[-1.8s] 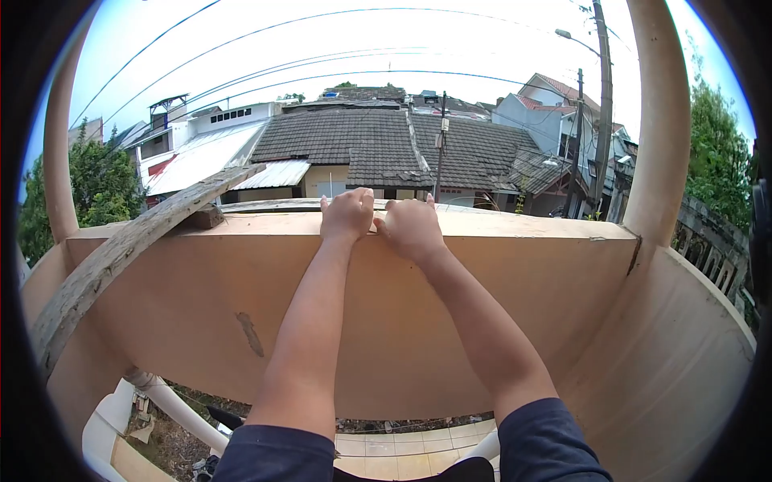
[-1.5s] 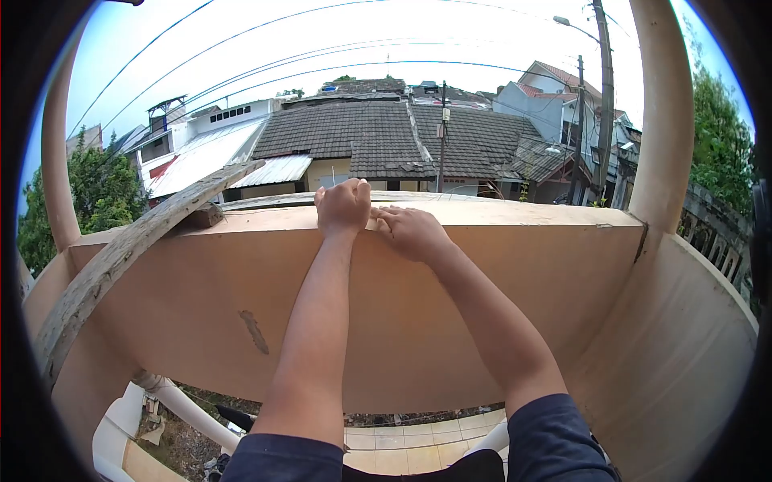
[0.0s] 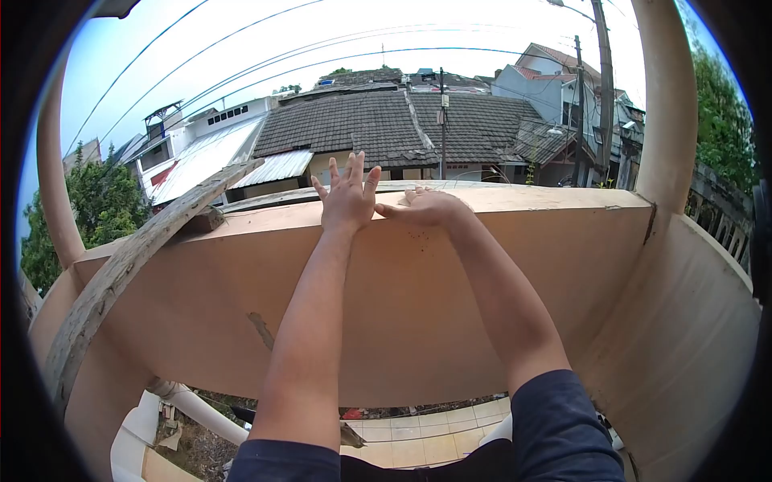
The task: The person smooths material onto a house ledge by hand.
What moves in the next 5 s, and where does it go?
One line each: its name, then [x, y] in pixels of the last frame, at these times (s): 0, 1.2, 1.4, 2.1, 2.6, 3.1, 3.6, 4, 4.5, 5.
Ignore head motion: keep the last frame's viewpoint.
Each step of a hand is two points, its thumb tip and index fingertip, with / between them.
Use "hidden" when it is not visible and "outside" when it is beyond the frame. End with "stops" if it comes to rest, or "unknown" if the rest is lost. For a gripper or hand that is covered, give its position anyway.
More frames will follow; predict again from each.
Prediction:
left hand: [381, 171]/[358, 153] [380, 167]/[352, 161] [383, 165]/[348, 159] [393, 173]/[364, 180] [390, 170]/[360, 174] [388, 171]/[361, 180] [385, 171]/[361, 188] [386, 171]/[357, 182] [384, 172]/[353, 181] [372, 178]/[363, 194]
right hand: [375, 213]/[409, 196] [389, 202]/[417, 199] [397, 213]/[428, 203] [382, 201]/[415, 213] [382, 208]/[411, 200] [395, 203]/[409, 200] [390, 197]/[411, 201] [393, 219]/[414, 204] [384, 223]/[417, 204] [395, 208]/[423, 200]

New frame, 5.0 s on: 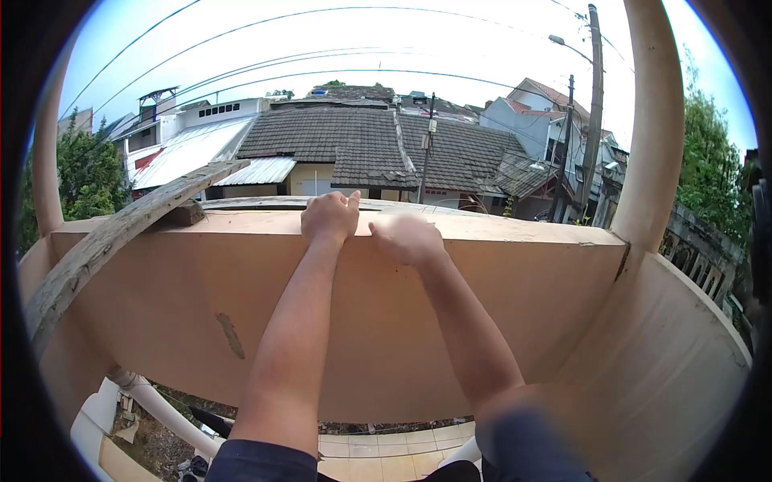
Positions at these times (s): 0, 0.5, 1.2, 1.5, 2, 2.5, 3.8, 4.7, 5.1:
right hand: [375, 226]/[403, 222] [379, 217]/[398, 209] [383, 199]/[402, 223] [381, 211]/[400, 203] [375, 228]/[402, 234] [368, 234]/[398, 219] [357, 219]/[394, 219] [356, 220]/[383, 212] [369, 240]/[393, 217]

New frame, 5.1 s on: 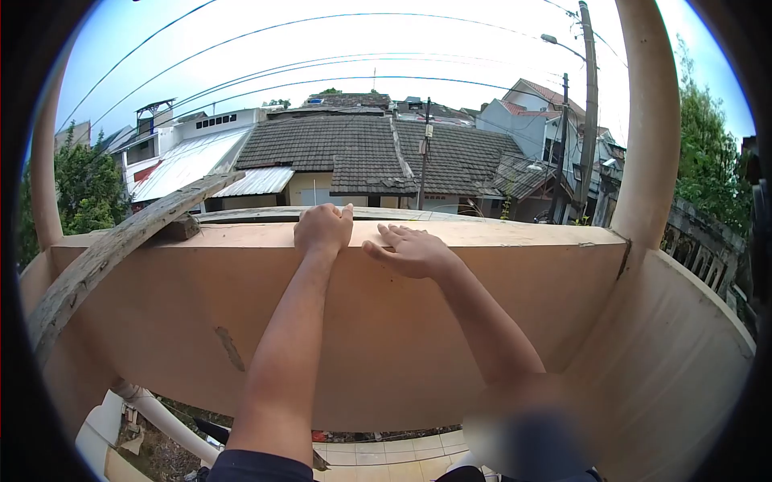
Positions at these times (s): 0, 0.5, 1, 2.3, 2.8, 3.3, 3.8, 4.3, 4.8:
left hand: [348, 206]/[337, 221] [349, 200]/[338, 222] [352, 207]/[337, 220] [355, 199]/[338, 219] [354, 199]/[337, 221] [364, 218]/[329, 208] [377, 232]/[350, 220] [375, 232]/[345, 220] [378, 238]/[350, 224]
right hand: [362, 251]/[386, 226] [359, 239]/[399, 218] [368, 255]/[409, 235] [383, 222]/[413, 224] [370, 227]/[406, 222] [371, 219]/[398, 222] [372, 218]/[399, 228] [388, 232]/[393, 232] [385, 237]/[388, 227]

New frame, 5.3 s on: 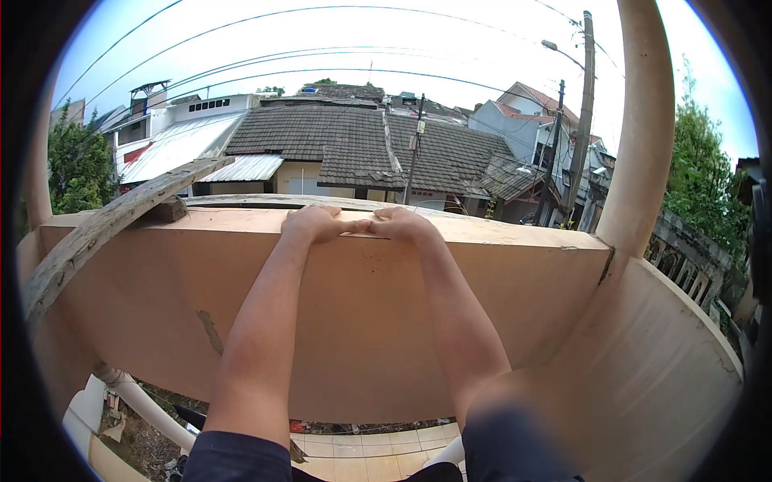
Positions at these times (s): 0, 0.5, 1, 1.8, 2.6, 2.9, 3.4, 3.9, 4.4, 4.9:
small pale piece of sandpaper: [367, 233] [372, 233] [389, 228] hidden [386, 230] [385, 229] [383, 230] [384, 232] [386, 230] [395, 230]
left hand: [366, 225]/[334, 213] [363, 206]/[338, 217] [361, 202]/[337, 209] [366, 207]/[332, 207] [367, 207]/[332, 199] [368, 212]/[332, 200] [366, 216]/[330, 201] [366, 215]/[329, 200] [366, 217]/[352, 199] [367, 216]/[346, 200]
right hand: [366, 224]/[381, 214] [358, 225]/[368, 220] [375, 204]/[367, 219] [379, 215]/[385, 215] [380, 222]/[379, 221] [379, 221]/[379, 220] [378, 224]/[378, 224] [380, 229]/[375, 224] [386, 224]/[382, 222] [385, 219]/[388, 216]

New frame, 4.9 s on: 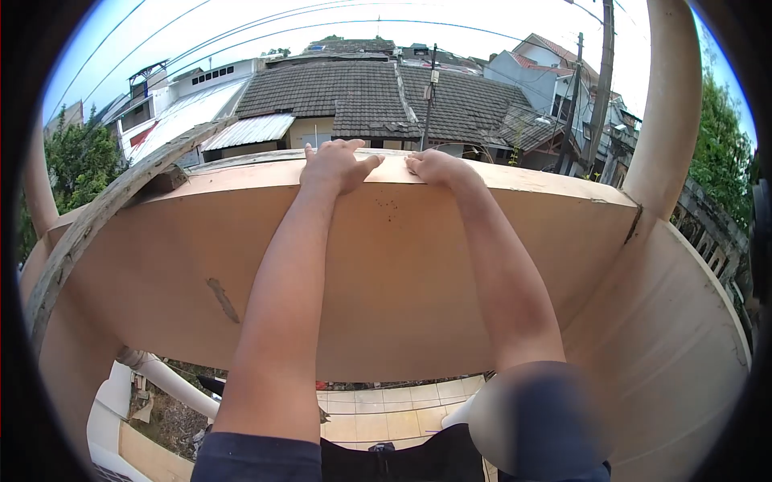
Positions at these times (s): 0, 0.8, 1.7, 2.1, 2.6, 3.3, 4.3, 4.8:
small pale piece of sandpaper: [413, 175] [394, 175] hidden hidden hidden hidden hidden hidden
left hand: [380, 160]/[357, 145] [384, 159]/[357, 148] [379, 157]/[357, 152] [379, 157]/[356, 152] [381, 156]/[359, 151] [381, 161]/[356, 157] stops
right hand: [401, 164]/[405, 161] [399, 173]/[396, 169] [394, 165]/[417, 165] [410, 176]/[416, 168] [397, 160]/[417, 159] [388, 154]/[412, 162] [404, 149]/[421, 157] [395, 154]/[426, 162]

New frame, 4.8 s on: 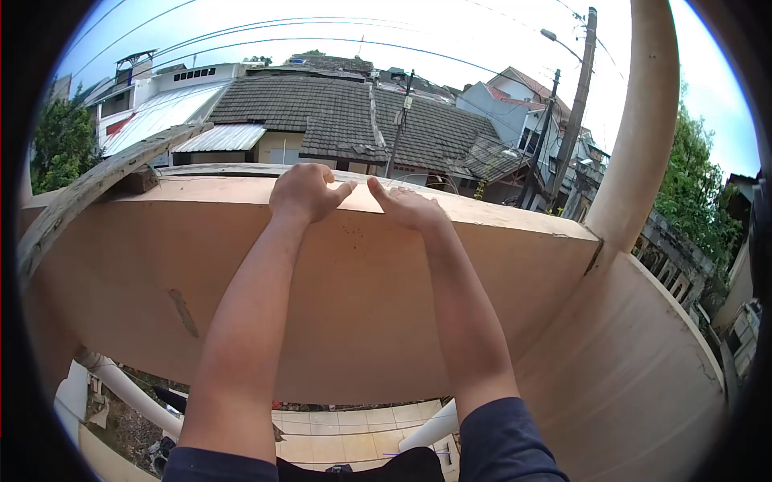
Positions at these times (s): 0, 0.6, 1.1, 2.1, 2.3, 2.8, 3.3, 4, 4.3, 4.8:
small pale piece of sandpaper: hidden hidden [351, 200] [316, 193] [302, 191] hidden hidden [289, 196] stops
left hand: [351, 188]/[327, 187] [348, 186]/[326, 182] [338, 185]/[337, 170] [313, 196]/[303, 184] [303, 189]/[287, 191] [327, 200]/[321, 193] [332, 204]/[318, 207] [314, 198]/[286, 206] [321, 206]/[289, 192] [320, 206]/[293, 192]
right hand: [366, 182]/[394, 192] [343, 188]/[370, 189] [348, 131]/[327, 181] [344, 171]/[351, 182] [340, 169]/[360, 176] [352, 169]/[358, 176] [355, 172]/[361, 180] [343, 176]/[361, 173] stops

